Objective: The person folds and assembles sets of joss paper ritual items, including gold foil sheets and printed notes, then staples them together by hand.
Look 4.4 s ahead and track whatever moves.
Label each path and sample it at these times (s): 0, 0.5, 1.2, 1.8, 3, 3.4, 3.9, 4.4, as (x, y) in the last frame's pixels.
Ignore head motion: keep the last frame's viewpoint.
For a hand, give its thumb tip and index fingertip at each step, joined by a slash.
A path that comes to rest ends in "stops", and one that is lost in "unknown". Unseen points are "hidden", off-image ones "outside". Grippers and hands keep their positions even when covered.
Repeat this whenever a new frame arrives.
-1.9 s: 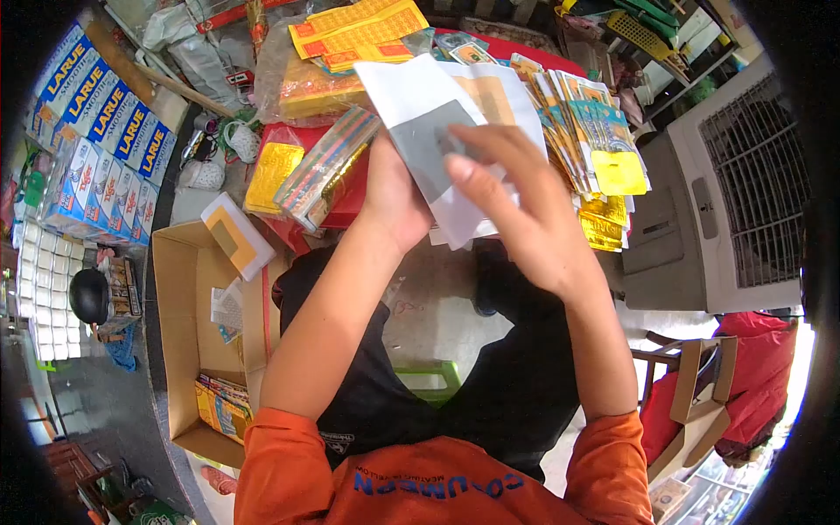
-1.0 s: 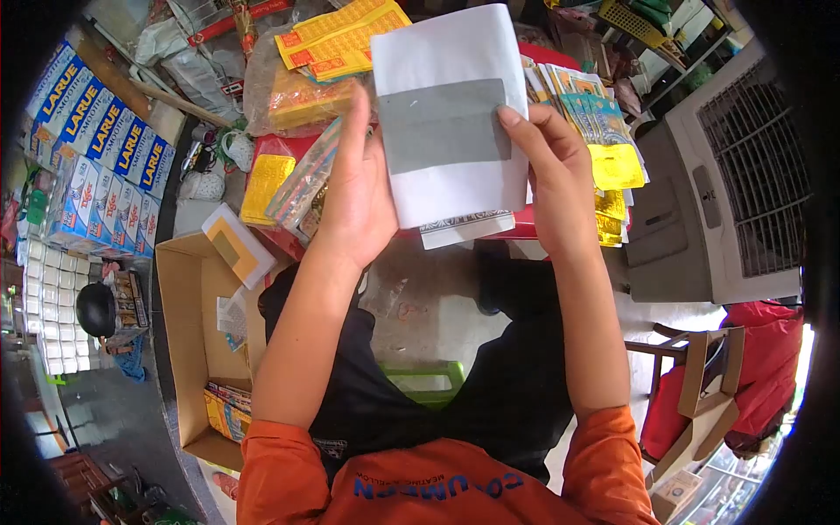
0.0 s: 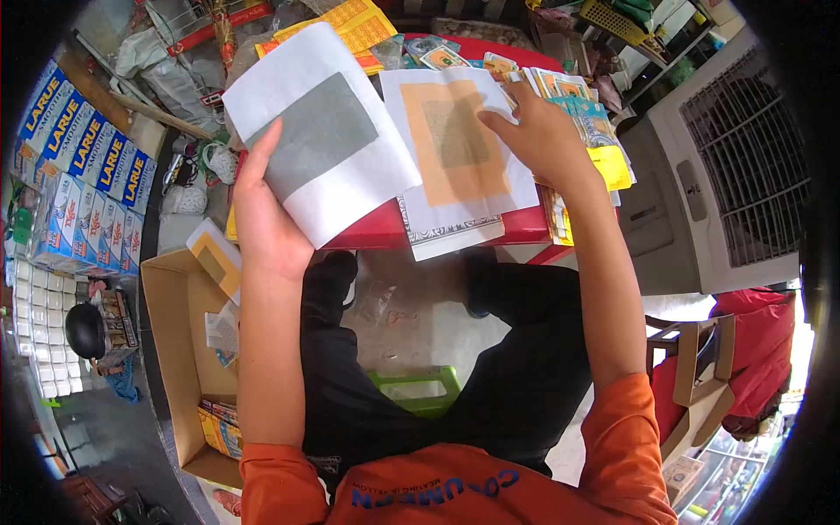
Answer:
white joss paper with silver patch: (316, 134) (294, 139) (383, 144) (501, 176) (470, 181) stops
white joss paper with orange and gold patch: (458, 133) (460, 134) (499, 103) (595, 100) (564, 96) (551, 94) (578, 96) (608, 158)
left hand: (276, 123)/(299, 111) (272, 125)/(298, 110) (320, 123)/(340, 116) (442, 147)/(443, 149) (434, 187)/(373, 158) (458, 191)/(385, 162) (457, 186)/(380, 145) (485, 171)/(512, 170)
right hand: (490, 115)/(515, 87) (466, 102)/(500, 52) (531, 78)/(545, 50) (620, 80)/(640, 63) (587, 72)/(612, 45) (577, 71)/(602, 44) (602, 64)/(632, 36) (663, 140)/(650, 103)

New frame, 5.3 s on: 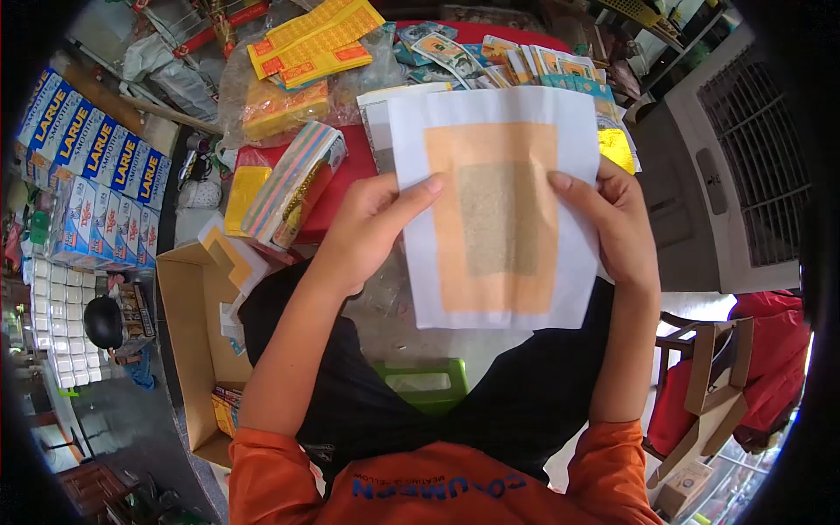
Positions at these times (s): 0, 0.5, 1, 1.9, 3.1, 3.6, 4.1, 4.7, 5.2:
white joss paper with orange and gold patch: (497, 218) (453, 239) (446, 253) (428, 262) (428, 238) (441, 246) (446, 250) (439, 255) (444, 239)
left hand: (430, 186)/(444, 190) (387, 204)/(395, 206) (374, 203)/(386, 190) (298, 193)/(348, 201) (380, 226)/(379, 177) (407, 253)/(414, 224) (423, 249)/(427, 232) (393, 245)/(404, 227) (376, 244)/(384, 222)
right hand: (562, 175)/(549, 164) (529, 201)/(516, 187) (525, 201)/(508, 182) (535, 199)/(507, 204) (501, 220)/(496, 177) (487, 256)/(482, 213) (464, 249)/(463, 235) (472, 237)/(472, 227) (511, 222)/(506, 210)

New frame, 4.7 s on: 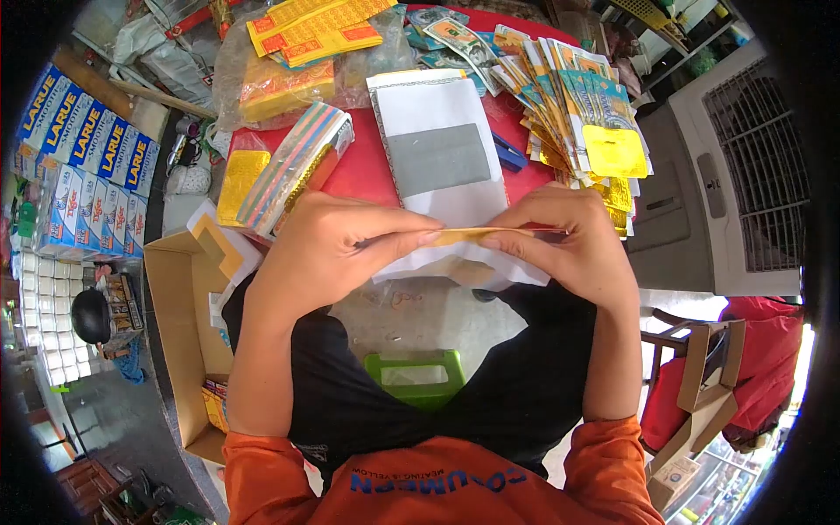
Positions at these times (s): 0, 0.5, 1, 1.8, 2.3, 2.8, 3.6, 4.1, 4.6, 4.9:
white joss paper with orange and gold patch: (462, 253) (467, 236) (463, 256) (385, 95) (446, 82) (474, 157) (476, 156) (485, 176) (478, 143) (472, 152)
left hand: (411, 241)/(423, 222) (392, 240)/(401, 216) (434, 256)/(433, 237) (327, 98)/(329, 80) (390, 107)/(396, 76) (403, 140)/(413, 130) (402, 138)/(412, 123) (387, 134)/(401, 118) (382, 108)/(388, 91) (376, 103)/(391, 93)
right hand: (497, 235)/(496, 225) (537, 222)/(531, 208) (527, 231)/(523, 216) (515, 145)/(454, 186) (534, 128)/(531, 99) (554, 143)/(534, 129) (560, 138)/(546, 124) (554, 147)/(542, 116) (546, 110)/(533, 92) (545, 101)/(529, 85)

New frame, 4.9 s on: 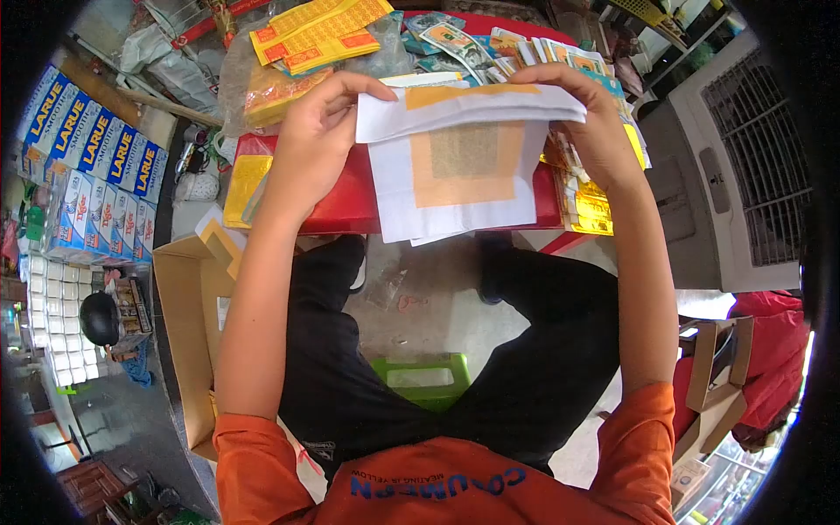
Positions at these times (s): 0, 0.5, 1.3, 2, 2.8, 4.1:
white joss paper with orange and gold patch: (465, 150) (457, 155) (434, 159) (444, 158) (440, 161) (475, 158)
left hand: (371, 106)/(385, 96) (357, 101)/(377, 105) (386, 128)/(367, 89) (398, 123)/(382, 92) (392, 148)/(419, 105) (397, 113)/(386, 59)
right hand: (535, 97)/(518, 82) (574, 79)/(514, 91) (518, 213)/(503, 186) (504, 144)/(501, 89) (479, 149)/(465, 125) (529, 110)/(516, 91)

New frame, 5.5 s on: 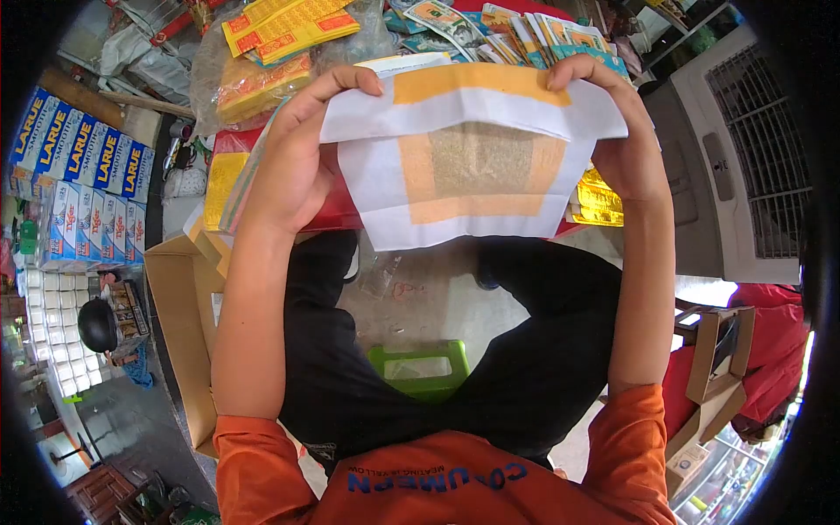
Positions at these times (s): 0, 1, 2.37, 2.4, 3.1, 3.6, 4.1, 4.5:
white joss paper with orange and gold patch: (478, 155) (455, 151) (447, 168) (447, 168) (437, 163) (451, 167) (451, 178) (467, 175)
left hand: (350, 98)/(370, 86) (400, 115)/(391, 70) (407, 132)/(411, 106) (404, 131)/(409, 107) (370, 122)/(374, 107) (404, 139)/(408, 112) (431, 151)/(444, 125) (410, 144)/(423, 126)
right hand: (598, 75)/(556, 80) (538, 103)/(527, 57) (503, 125)/(501, 113) (506, 125)/(504, 113) (559, 112)/(553, 105) (505, 149)/(499, 109) (486, 142)/(488, 127) (507, 144)/(509, 130)

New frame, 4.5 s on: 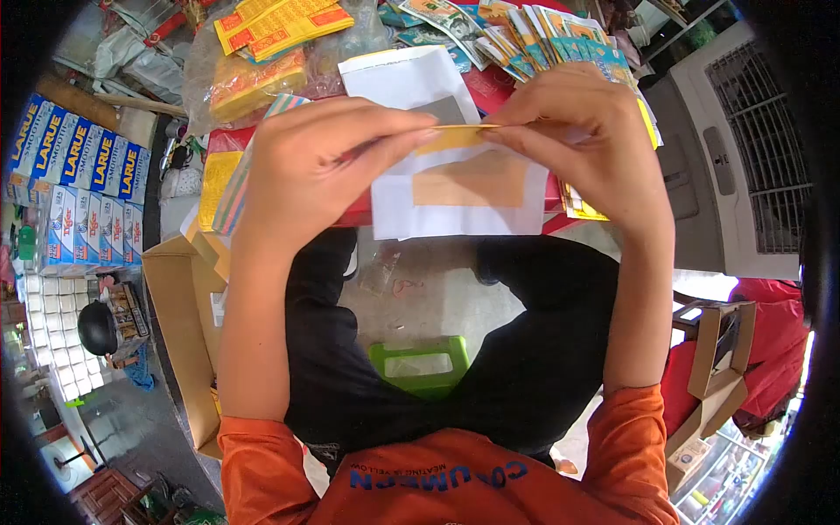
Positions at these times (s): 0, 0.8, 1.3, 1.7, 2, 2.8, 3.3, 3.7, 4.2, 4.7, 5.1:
white joss paper with orange and gold patch: (466, 171) (464, 176) (442, 175) (442, 45) (440, 1) (440, 80) (490, 20) (358, 53) (410, 119) (416, 120) (413, 127)
left hand: (406, 140)/(419, 121) (431, 155)/(442, 120) (392, 149)/(400, 130) (281, 52)/(278, 39) (276, 39)/(291, 30) (427, 70)/(424, 58) (396, 45)/(393, 30) (364, 38)/(413, 30) (354, 96)/(394, 92) (323, 90)/(369, 77) (353, 111)/(368, 102)
right hand: (507, 138)/(509, 123) (489, 134)/(492, 117) (563, 122)/(555, 108) (613, 44)/(580, 16) (592, 28)/(522, 13) (496, 30)/(487, 52) (509, 4)/outside (381, 94)/(387, 59) (450, 96)/(445, 103) (468, 99)/(467, 98) (465, 116)/(482, 89)

